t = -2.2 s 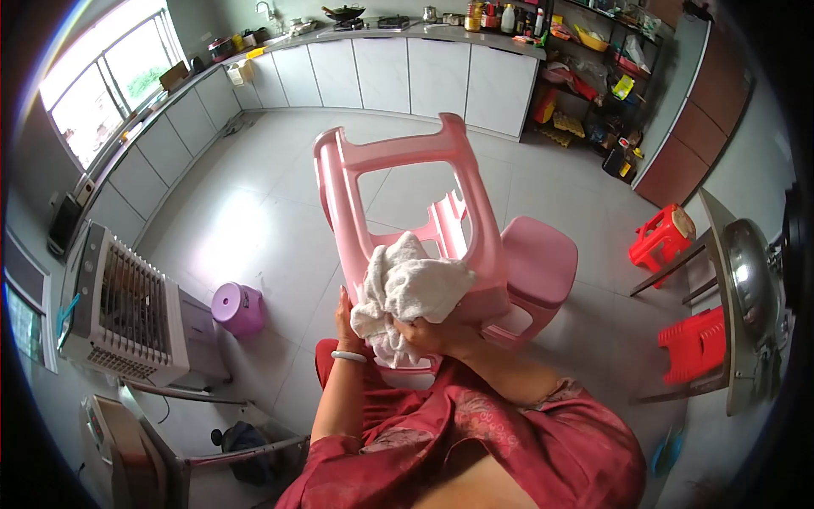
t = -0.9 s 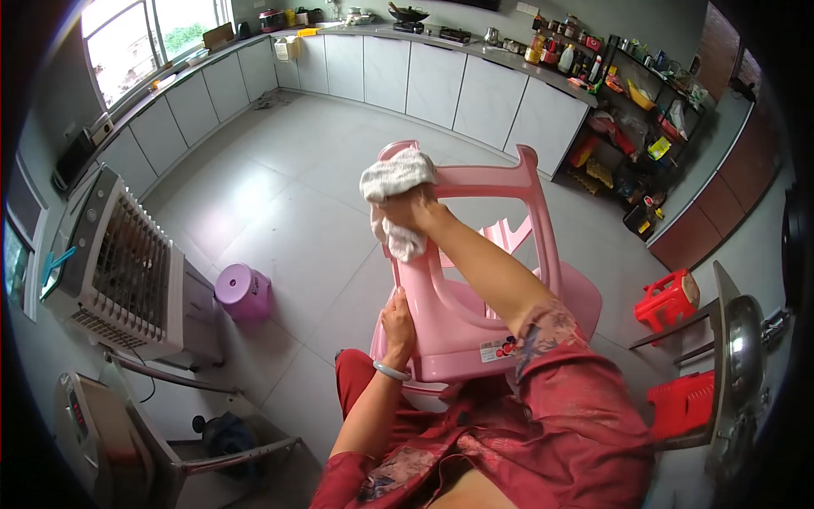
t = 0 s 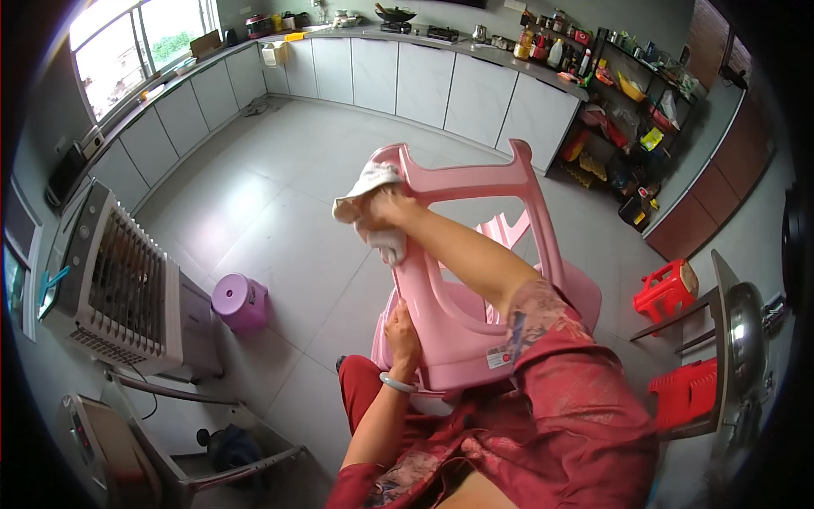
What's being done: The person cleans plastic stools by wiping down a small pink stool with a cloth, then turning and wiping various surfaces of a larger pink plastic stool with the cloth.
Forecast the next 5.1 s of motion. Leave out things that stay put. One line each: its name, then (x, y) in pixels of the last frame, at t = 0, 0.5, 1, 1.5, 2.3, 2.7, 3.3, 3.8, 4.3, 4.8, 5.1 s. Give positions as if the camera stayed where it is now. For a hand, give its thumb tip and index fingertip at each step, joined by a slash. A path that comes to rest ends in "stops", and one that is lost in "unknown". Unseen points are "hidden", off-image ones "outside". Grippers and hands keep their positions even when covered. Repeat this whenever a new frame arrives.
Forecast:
large pink plastic stool: (464, 267) (470, 261) (474, 270) (476, 269) (482, 266) (479, 264) (478, 265) (481, 268) stops
white cleaning cloth: (370, 207) (468, 332) (402, 174) (499, 166) (538, 222) (556, 303) (442, 210) (550, 289) (429, 329) (510, 361) (540, 269)
left hand: (397, 300)/(412, 316) (401, 301)/(421, 301) (401, 299)/(420, 302) (402, 298)/(421, 298) (406, 293)/(422, 290) (407, 295)/(422, 292) (407, 289)/(422, 290) (408, 290)/(425, 291) (395, 300)/(413, 290) (405, 286)/(418, 283) (408, 272)/(418, 270)
right hand: (368, 225)/(369, 213) (460, 348)/(449, 333) (392, 187)/(390, 172) (500, 180)/(497, 165) (546, 236)/(541, 213) (559, 310)/(551, 300) (466, 205)/(461, 196) (569, 295)/(573, 275) (438, 314)/(431, 285) (538, 353)/(538, 336) (552, 258)/(554, 243)

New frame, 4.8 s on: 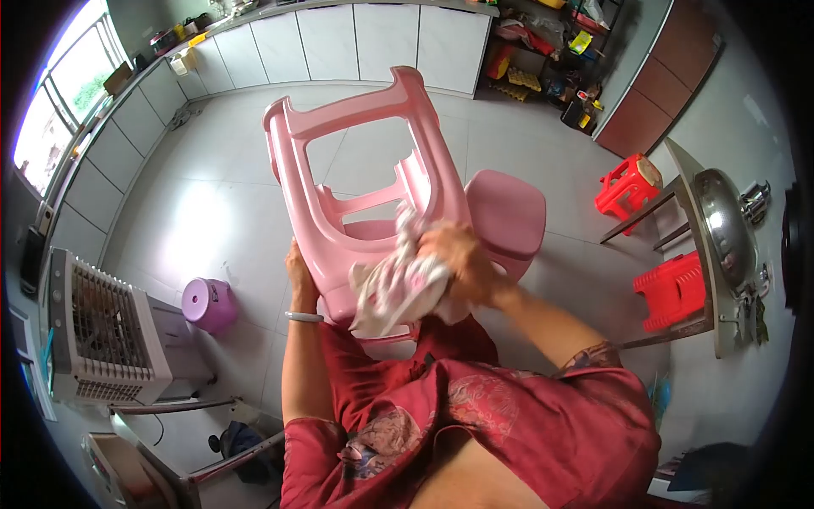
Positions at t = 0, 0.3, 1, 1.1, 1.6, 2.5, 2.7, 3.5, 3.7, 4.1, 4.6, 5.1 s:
white cleaning cloth: (399, 285) (428, 183) (418, 179) stops
left hand: (297, 237)/(312, 230) (297, 223)/(311, 219) (286, 216)/(292, 245) (282, 332)/(339, 334) outside outside outside outside outside outside (416, 235)/(406, 228) (413, 248)/(401, 218)
right hand: (432, 271)/(424, 252) (439, 169)/(436, 153) (405, 169)/(406, 160) stops

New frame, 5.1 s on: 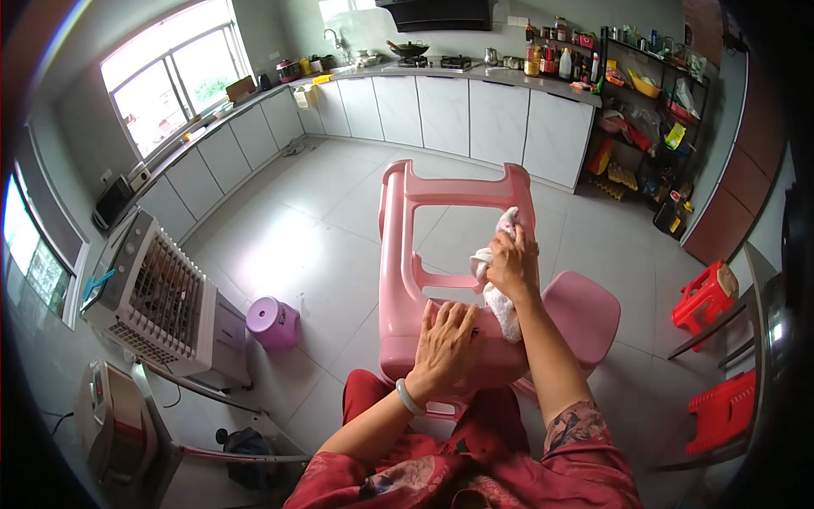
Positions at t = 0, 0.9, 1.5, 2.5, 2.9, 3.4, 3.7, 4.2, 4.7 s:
white cleaning cloth: (497, 274) (497, 274) (498, 274) (500, 277) (500, 241) (499, 208) (502, 209) (508, 274) (481, 327)
right hand: (493, 263)/(494, 248) (495, 263)/(494, 248) (494, 263)/(493, 247) (500, 254)/(504, 231) (501, 215)/(512, 195) (505, 177)/(506, 163) (513, 192)/(508, 184) (524, 266)/(521, 247) (491, 344)/(497, 319)

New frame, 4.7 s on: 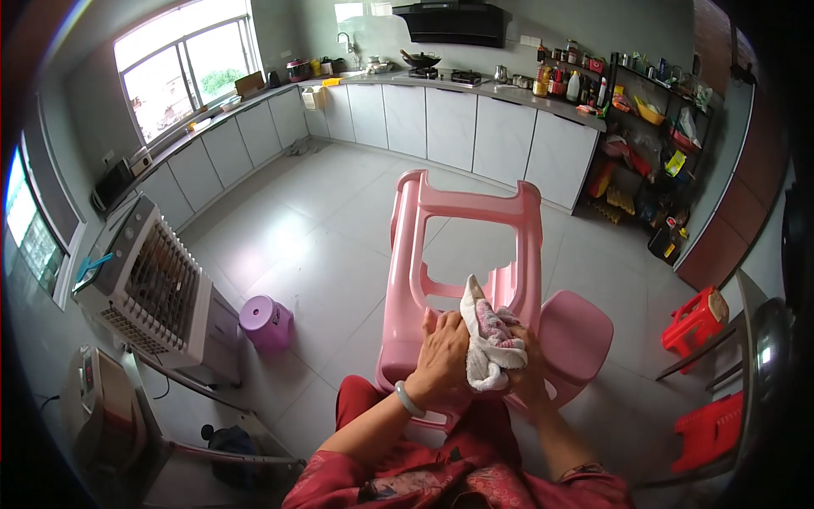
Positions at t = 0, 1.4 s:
white cleaning cloth: (490, 337) (406, 253)
left hand: (474, 345)/(472, 317) (387, 299)/(395, 290)
right hand: (498, 354)/(505, 331) (403, 229)/(402, 210)

